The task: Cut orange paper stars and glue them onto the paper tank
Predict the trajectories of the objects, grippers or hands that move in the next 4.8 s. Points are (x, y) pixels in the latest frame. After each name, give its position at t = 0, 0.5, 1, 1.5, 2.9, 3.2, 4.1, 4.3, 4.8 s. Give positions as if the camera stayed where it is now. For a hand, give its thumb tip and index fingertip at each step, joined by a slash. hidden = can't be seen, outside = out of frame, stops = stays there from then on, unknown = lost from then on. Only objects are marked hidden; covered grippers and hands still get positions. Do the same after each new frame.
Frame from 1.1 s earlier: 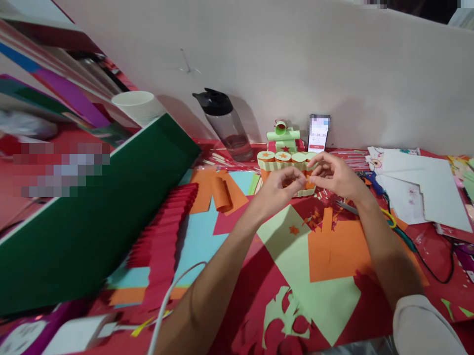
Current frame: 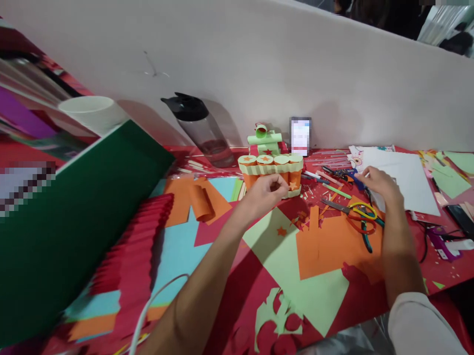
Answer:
blue hot glue gun: (355, 177) (358, 172) (369, 149) (342, 168) (319, 187) stops
right hand: (357, 175)/(364, 178) (354, 174)/(361, 181) (365, 168)/(362, 162) (334, 180)/(334, 180) (315, 195)/(326, 193) (317, 192)/(329, 192) stops

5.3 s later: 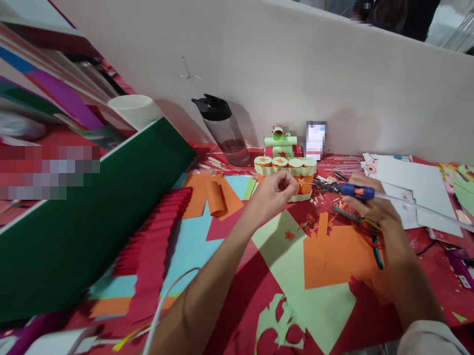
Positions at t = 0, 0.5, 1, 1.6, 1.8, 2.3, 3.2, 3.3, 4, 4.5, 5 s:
blue hot glue gun: (351, 190) (374, 183) (378, 171) (360, 183) stops
orange and green paper tank base: (286, 171) (286, 171) (286, 171) (286, 171) (286, 171) (279, 184) (276, 187) (276, 188) (288, 171) (288, 174) (290, 175)
orange paper star: (301, 183) (302, 182) (303, 182) (302, 184) (296, 180) (275, 168) (264, 165) (264, 166) (270, 172) (273, 181) (276, 185)
left hand: (297, 187)/(292, 190) (300, 185)/(292, 190) (300, 186)/(293, 190) (298, 188)/(291, 190) (294, 184)/(287, 187) (271, 173)/(266, 175) (259, 167)/(257, 172) (259, 167)/(256, 172) (266, 176)/(261, 182) (266, 183)/(261, 189) (272, 187)/(266, 194)
right hand: (339, 194)/(353, 199) (357, 200)/(358, 192) (371, 182)/(379, 187) (361, 188)/(363, 182) (344, 182)/(346, 168) (301, 180)/(307, 159) (296, 181)/(296, 168) (296, 183)/(297, 168) (315, 181)/(311, 169) (315, 184)/(302, 176) (312, 185)/(298, 179)

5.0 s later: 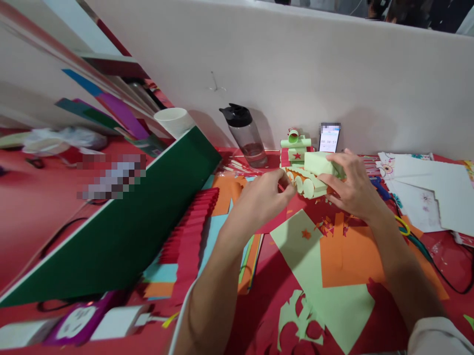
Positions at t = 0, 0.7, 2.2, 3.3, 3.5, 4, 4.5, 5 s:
orange and green paper tank base: (314, 176) (314, 174) (326, 170) (326, 170) (324, 170) (315, 176) (301, 178) (303, 180)
orange paper star: (295, 185) (300, 186) (320, 171) (322, 169) (322, 166) (323, 159) (308, 171) (306, 167)
left hand: (291, 187)/(286, 193) (296, 188)/(293, 194) (311, 194)/(325, 171) (312, 196)/(326, 174) (304, 182)/(309, 154) (298, 174)/(285, 142) (284, 176)/(283, 159) (286, 183)/(290, 168)
right hand: (328, 185)/(315, 179) (327, 186)/(317, 181) (331, 186)/(338, 167) (331, 185)/(339, 166) (334, 181)/(342, 165) (330, 178)/(333, 160) (318, 186)/(319, 170) (320, 185)/(318, 164)

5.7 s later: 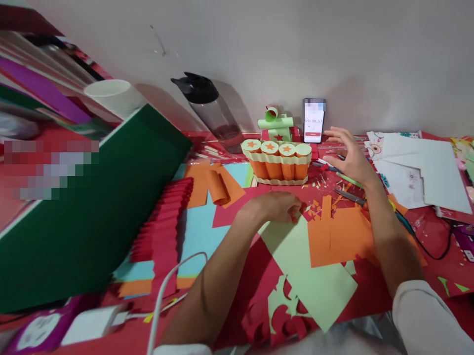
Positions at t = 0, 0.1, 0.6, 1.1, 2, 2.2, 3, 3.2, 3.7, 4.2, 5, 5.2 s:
orange paper star: (293, 217) (293, 216) (294, 215) (295, 215) (303, 174) (303, 172) (304, 167) stops
left hand: (284, 219)/(290, 219) (284, 217)/(290, 217) (288, 215)/(290, 213) (283, 213)/(287, 212) (308, 177)/(300, 179) (306, 173)/(299, 178) (304, 169)/(298, 173) (305, 169)/(300, 173) (305, 166)/(301, 169) (303, 169)/(298, 175) (299, 167)/(295, 175) (298, 170)/(295, 176)
right hand: (323, 157)/(321, 135) (324, 157)/(322, 135) (325, 156)/(322, 138) (326, 156)/(324, 140) (302, 175)/(305, 176) (301, 173)/(305, 175) (303, 166)/(304, 168) (305, 168)/(306, 165) (306, 169)/(309, 157) (306, 168)/(308, 156) (305, 171)/(306, 159) (305, 171)/(306, 160)

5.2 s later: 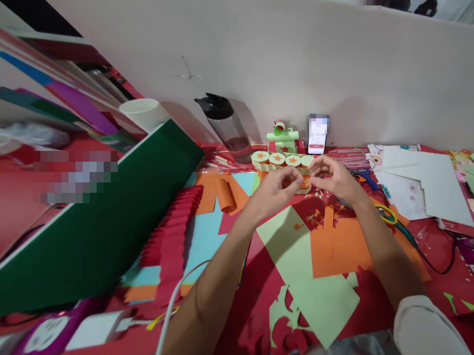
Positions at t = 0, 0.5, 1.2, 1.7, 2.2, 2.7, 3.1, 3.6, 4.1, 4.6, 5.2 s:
blue hot glue gun: (367, 177) (367, 177) (367, 177) (367, 173) (372, 158) (384, 147) (363, 165) (340, 177) (334, 179) (334, 179) (337, 177)
right hand: (309, 182)/(310, 171) (310, 181)/(310, 171) (371, 168)/(377, 171) (359, 179)/(375, 183) (369, 168)/(376, 170) (377, 164)/(381, 162) (356, 181)/(360, 177) (337, 187)/(351, 185) (330, 189)/(348, 186) (330, 188)/(348, 188) (333, 186)/(353, 185)

